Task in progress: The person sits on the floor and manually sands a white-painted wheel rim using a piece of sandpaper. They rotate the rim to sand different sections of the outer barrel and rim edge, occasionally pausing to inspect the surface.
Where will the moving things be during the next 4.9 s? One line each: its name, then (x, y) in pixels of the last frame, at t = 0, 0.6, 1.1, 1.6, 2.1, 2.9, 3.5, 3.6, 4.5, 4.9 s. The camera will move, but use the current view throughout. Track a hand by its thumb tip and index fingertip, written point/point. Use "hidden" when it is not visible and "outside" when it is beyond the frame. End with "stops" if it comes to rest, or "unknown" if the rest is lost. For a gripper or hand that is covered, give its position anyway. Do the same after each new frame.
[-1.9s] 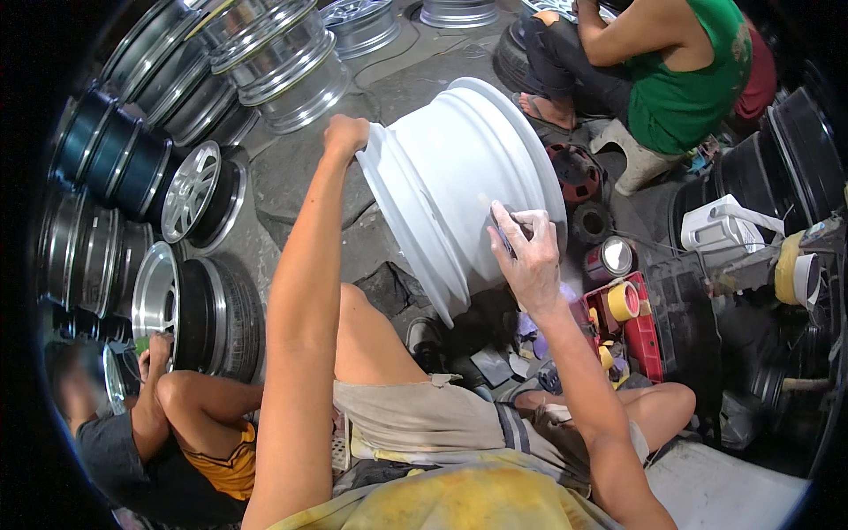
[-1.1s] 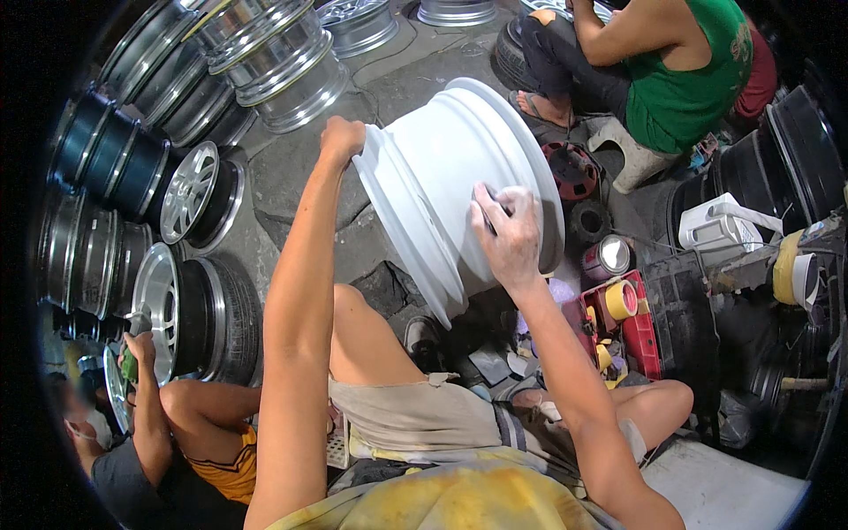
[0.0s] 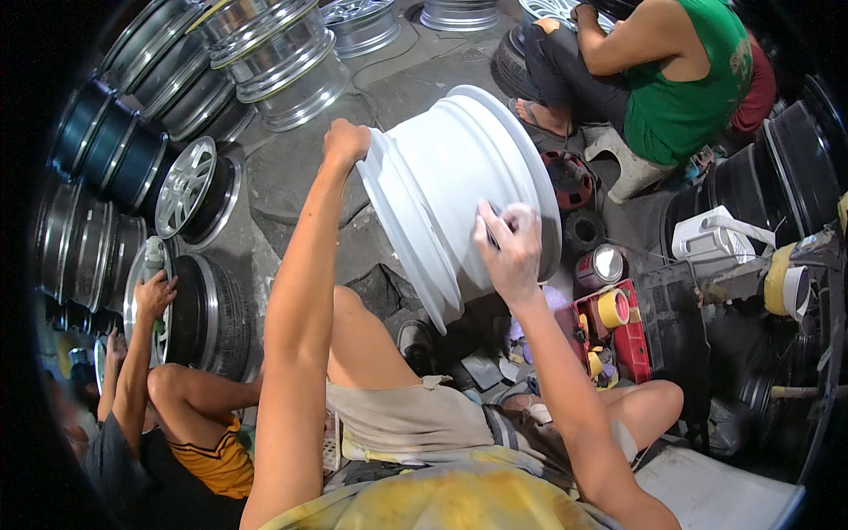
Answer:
white wheel rim: (458, 201) (459, 205) (442, 207) (450, 203) (453, 202) stops
left hand: (362, 130)/(348, 134) (362, 134)/(348, 137) (345, 137)/(335, 139) (352, 133)/(343, 136) (354, 130)/(344, 131) stops

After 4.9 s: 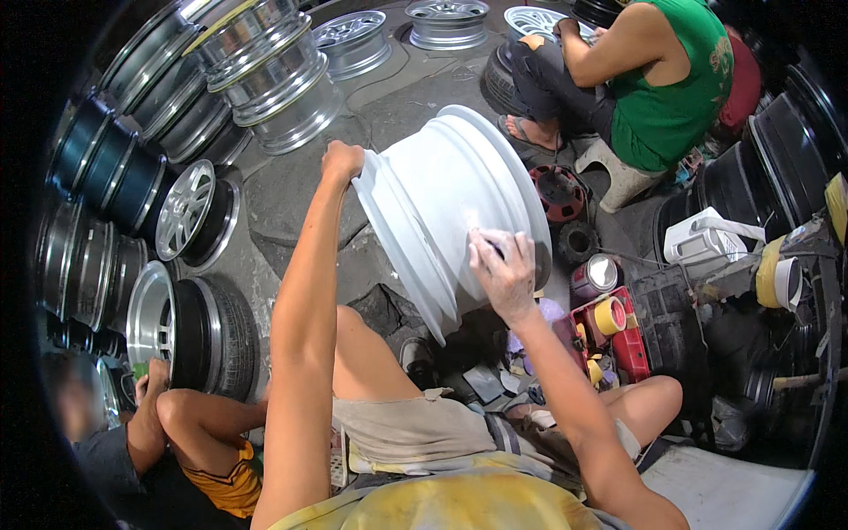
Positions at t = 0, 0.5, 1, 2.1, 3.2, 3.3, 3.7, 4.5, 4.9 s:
dark gray sandpaper piece: (492, 248) (485, 238) (484, 226) (497, 258) (475, 370) (474, 370) (470, 369) hidden hidden
folded purple sandpaper piece: hidden hidden hidden hidden hidden hidden hidden (535, 344) (546, 327)
left hand: (353, 148)/(341, 151) (351, 149)/(341, 152) (355, 147)/(344, 152) (350, 153)/(340, 155) (442, 198)/(423, 154) (467, 291)/(464, 232) (460, 238)/(442, 174) (471, 250)/(467, 196) (467, 260)/(463, 216)
right hand: (472, 237)/(471, 223) (473, 232)/(471, 215) (474, 231)/(473, 215) (479, 252)/(480, 235) (473, 369)/(480, 365) (471, 378)/(480, 374) (459, 388)/(473, 377) (527, 350)/(538, 347) (540, 326)/(546, 322)

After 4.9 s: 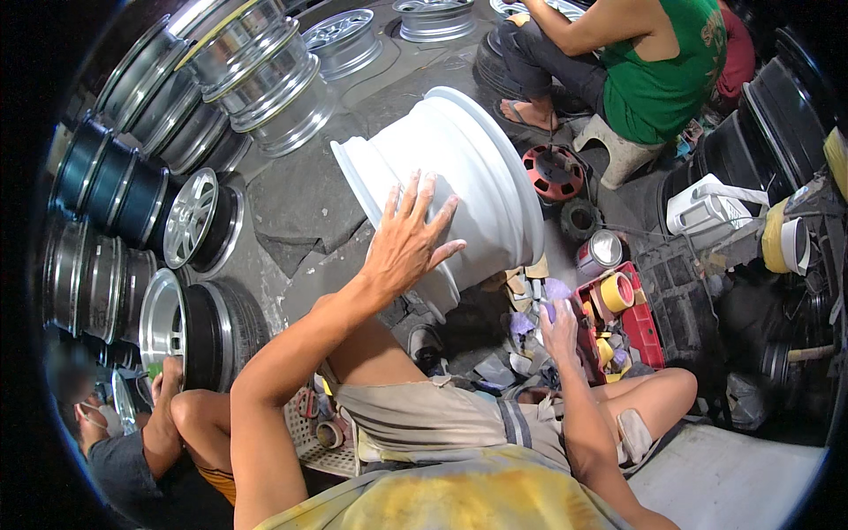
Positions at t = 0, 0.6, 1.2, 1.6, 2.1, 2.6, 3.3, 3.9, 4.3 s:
folded purple sandpaper piece: (553, 309) (479, 220) (475, 205) (484, 228) (477, 201) (481, 202) (485, 234) (484, 250) (484, 243)
left hand: (462, 242)/(456, 198) (352, 142)/(335, 144) (354, 148)/(346, 152) (354, 151)/(344, 154) (358, 154)/(348, 156) stops
right hand: (546, 308)/(552, 304) (473, 222)/(473, 200) (469, 219)/(469, 193) (474, 231)/(471, 207) (471, 212)/(468, 187) (476, 221)/(475, 194) (477, 237)/(477, 213) (475, 260)/(468, 238) (470, 241)/(464, 220)

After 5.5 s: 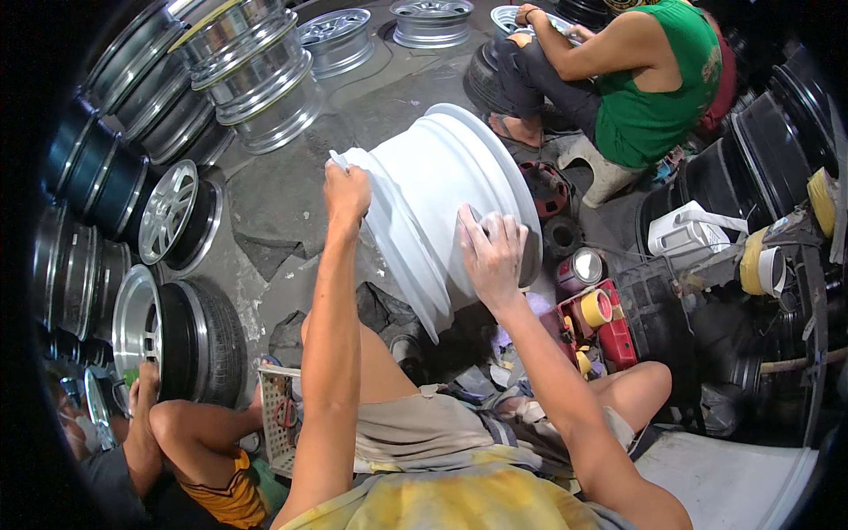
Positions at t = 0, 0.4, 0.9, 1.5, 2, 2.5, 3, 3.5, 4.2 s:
folded purple sandpaper piece: (476, 223) (471, 219) (517, 347) hidden hidden hidden hidden hidden hidden
small gray sanding block: hidden hidden hidden hidden hidden hidden hidden (524, 324) (489, 240)
left hand: (351, 164)/(341, 165) (350, 161)/(344, 160) (340, 151)/(348, 153) (343, 154)/(353, 152) (346, 155)/(354, 153) (343, 155)/(348, 157) (341, 146)/(347, 153) (340, 149)/(348, 154) (347, 156)/(349, 161)
right hand: (467, 239)/(468, 214) (468, 231)/(468, 207) (508, 384)/(510, 366) (513, 431)/(508, 427) (511, 428)/(509, 426) (514, 408)/(517, 406) (470, 383)/(473, 379) (519, 327)/(525, 319) (496, 259)/(488, 242)

